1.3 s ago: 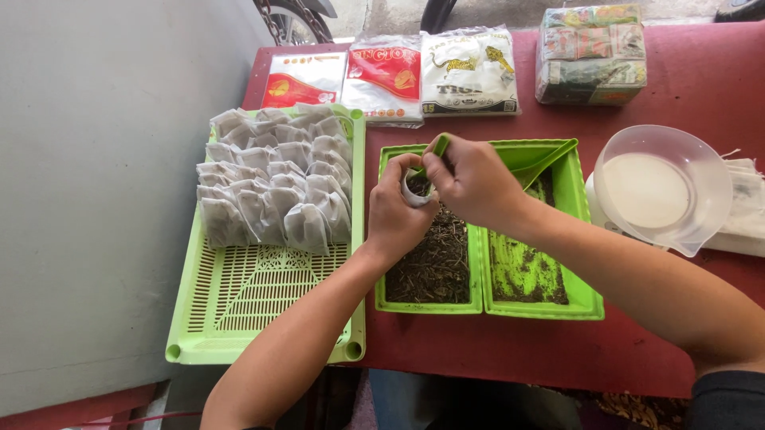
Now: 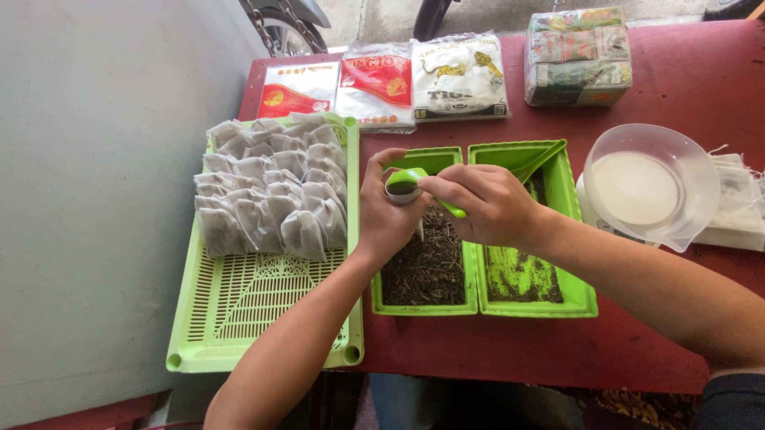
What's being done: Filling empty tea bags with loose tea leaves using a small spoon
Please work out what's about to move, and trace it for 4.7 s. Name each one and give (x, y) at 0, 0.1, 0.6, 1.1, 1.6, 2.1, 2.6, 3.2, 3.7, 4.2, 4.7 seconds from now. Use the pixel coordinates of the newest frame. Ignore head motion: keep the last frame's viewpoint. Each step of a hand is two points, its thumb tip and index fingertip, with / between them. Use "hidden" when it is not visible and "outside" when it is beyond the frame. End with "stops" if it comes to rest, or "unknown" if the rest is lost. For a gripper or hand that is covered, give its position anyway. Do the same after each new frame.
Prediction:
green plastic spoon: (422, 188) (424, 189) (459, 147) (443, 171) (451, 166) stops
white tea bag: (404, 197) (405, 197) (410, 191) (402, 188) (406, 192) (448, 194) (517, 218) (519, 214) (514, 214) (512, 211) (514, 206)
left hand: (424, 195)/(400, 155) (425, 196)/(403, 154) (434, 196)/(424, 173) (421, 184)/(413, 162) (428, 188)/(419, 166) (470, 203)/(467, 167) (524, 256)/(522, 222) (525, 256)/(514, 221) (519, 255)/(506, 204) (521, 241)/(501, 220) (524, 232)/(503, 219)
right hand: (432, 198)/(419, 184) (437, 203)/(421, 186) (475, 142)/(467, 135) (441, 154)/(439, 146) (454, 159)/(461, 120) (462, 213)/(455, 202) (548, 211)/(535, 191) (529, 215)/(536, 221) (534, 213)/(539, 211) (523, 221)/(532, 218) (528, 216)/(525, 216)

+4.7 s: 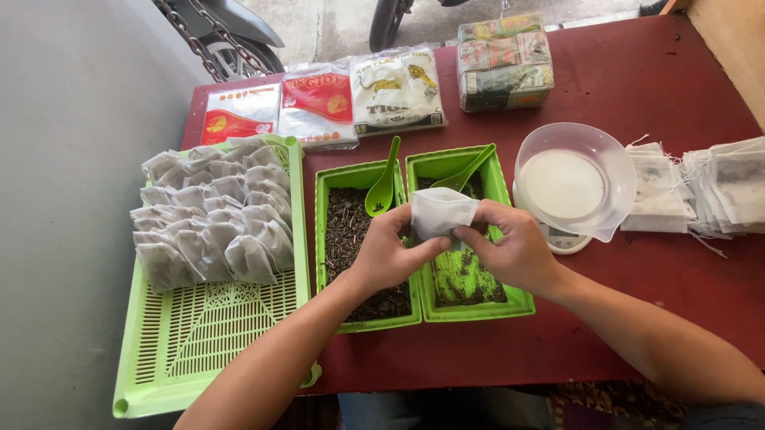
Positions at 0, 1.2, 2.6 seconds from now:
left hand: (453, 240)/(435, 229) (418, 210)/(421, 208) (436, 220)/(443, 211)

